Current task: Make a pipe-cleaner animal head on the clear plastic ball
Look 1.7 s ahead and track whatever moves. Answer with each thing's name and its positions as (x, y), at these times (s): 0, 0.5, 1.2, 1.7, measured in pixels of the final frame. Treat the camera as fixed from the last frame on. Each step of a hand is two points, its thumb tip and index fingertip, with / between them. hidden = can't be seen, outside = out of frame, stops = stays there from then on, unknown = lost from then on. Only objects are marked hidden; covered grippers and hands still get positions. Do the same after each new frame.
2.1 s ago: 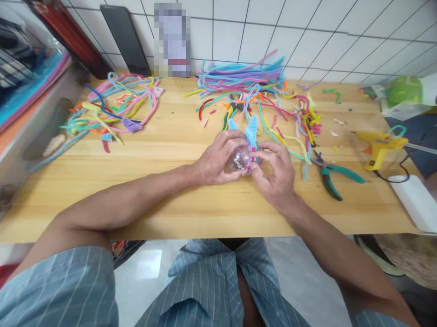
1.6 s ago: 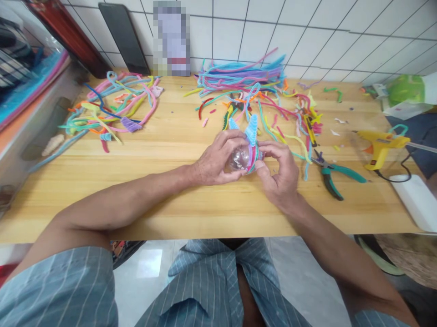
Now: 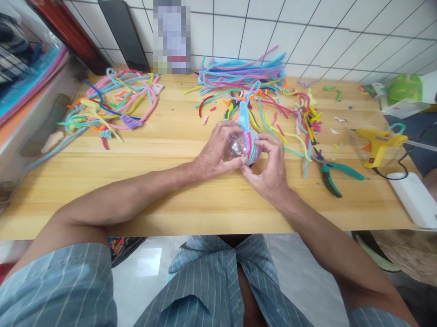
right hand: (242, 163)/(253, 142) (242, 162)/(253, 143) (362, 161)/(378, 168) (361, 146)/(368, 145)

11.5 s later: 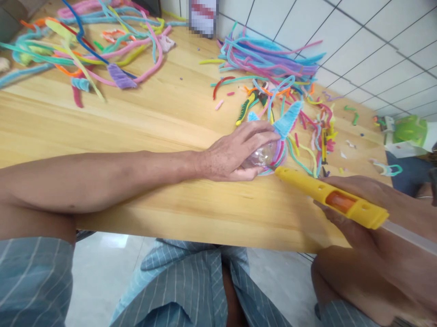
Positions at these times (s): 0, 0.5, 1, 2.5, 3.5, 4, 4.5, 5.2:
yellow hot glue gun: (337, 199) (338, 197) (338, 196) (340, 195) (337, 193) (342, 192) stops
right hand: (336, 202)/(318, 187) (337, 203)/(320, 191) (334, 202)/(320, 190) (325, 201)/(315, 187) (327, 202)/(316, 185) (333, 197)/(321, 184) stops

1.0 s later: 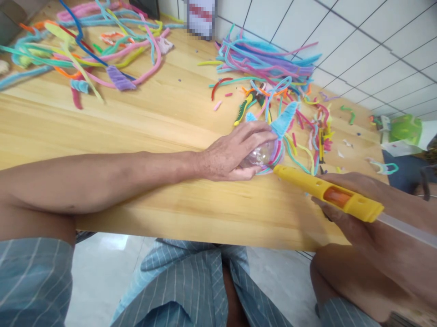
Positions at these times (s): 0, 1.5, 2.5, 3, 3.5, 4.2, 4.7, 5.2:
yellow hot glue gun: (333, 194) (335, 193) (333, 191) (337, 190) (335, 190) (336, 190) (341, 189) (337, 188)
right hand: (330, 199)/(316, 188) (321, 199)/(311, 185) (323, 199)/(312, 183) (328, 195)/(317, 182) (326, 193)/(316, 181) (326, 196)/(316, 179) (324, 195)/(316, 181) (324, 201)/(318, 187)

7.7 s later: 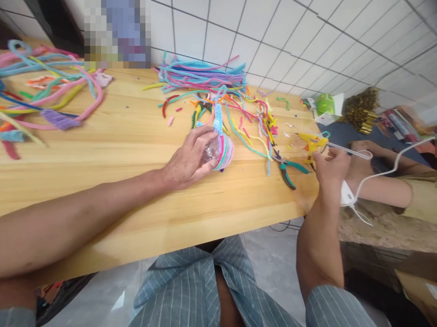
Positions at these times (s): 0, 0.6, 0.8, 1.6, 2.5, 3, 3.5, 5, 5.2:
clear plastic ball with pipe-cleaner stripes and blue ears: (217, 152) (218, 147) (218, 148) (215, 146) (214, 146) (215, 146) (216, 146) (218, 142) (218, 142)
left hand: (217, 164)/(220, 133) (216, 162)/(218, 132) (215, 161)/(218, 132) (215, 164)/(214, 133) (210, 160)/(211, 132) (210, 157)/(211, 131) (213, 158)/(214, 131) (221, 162)/(217, 126) (221, 161)/(216, 127)
right hand: (310, 150)/(319, 149) (218, 163)/(228, 134) (216, 160)/(225, 134) (208, 161)/(221, 132) (206, 161)/(218, 132) (213, 159)/(220, 132) (215, 157)/(222, 132) (226, 144)/(230, 130) (225, 144)/(229, 130)

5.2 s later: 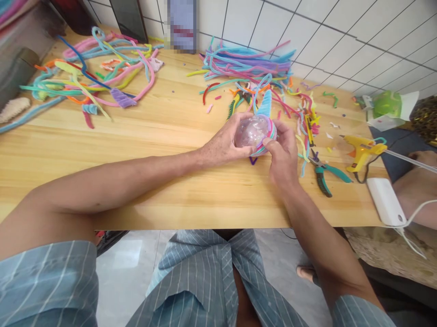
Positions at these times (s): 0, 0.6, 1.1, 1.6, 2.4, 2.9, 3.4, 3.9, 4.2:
clear plastic ball with pipe-cleaner stripes and blue ears: (255, 134) (255, 135) (255, 135) (255, 136) (260, 125) (268, 121) (263, 123) stops
left hand: (257, 153)/(256, 118) (256, 154)/(263, 121) (256, 153)/(261, 121) (256, 155)/(260, 122) (261, 152)/(257, 98) (262, 151)/(255, 100) (258, 139)/(254, 109) (257, 144)/(249, 115) (256, 144)/(245, 122)
right hand: (263, 137)/(268, 123) (262, 140)/(269, 125) (260, 143)/(267, 126) (259, 144)/(267, 125) (275, 133)/(278, 113) (288, 122)/(272, 112) (284, 126)/(273, 112) (282, 127)/(275, 110) (278, 132)/(279, 114)

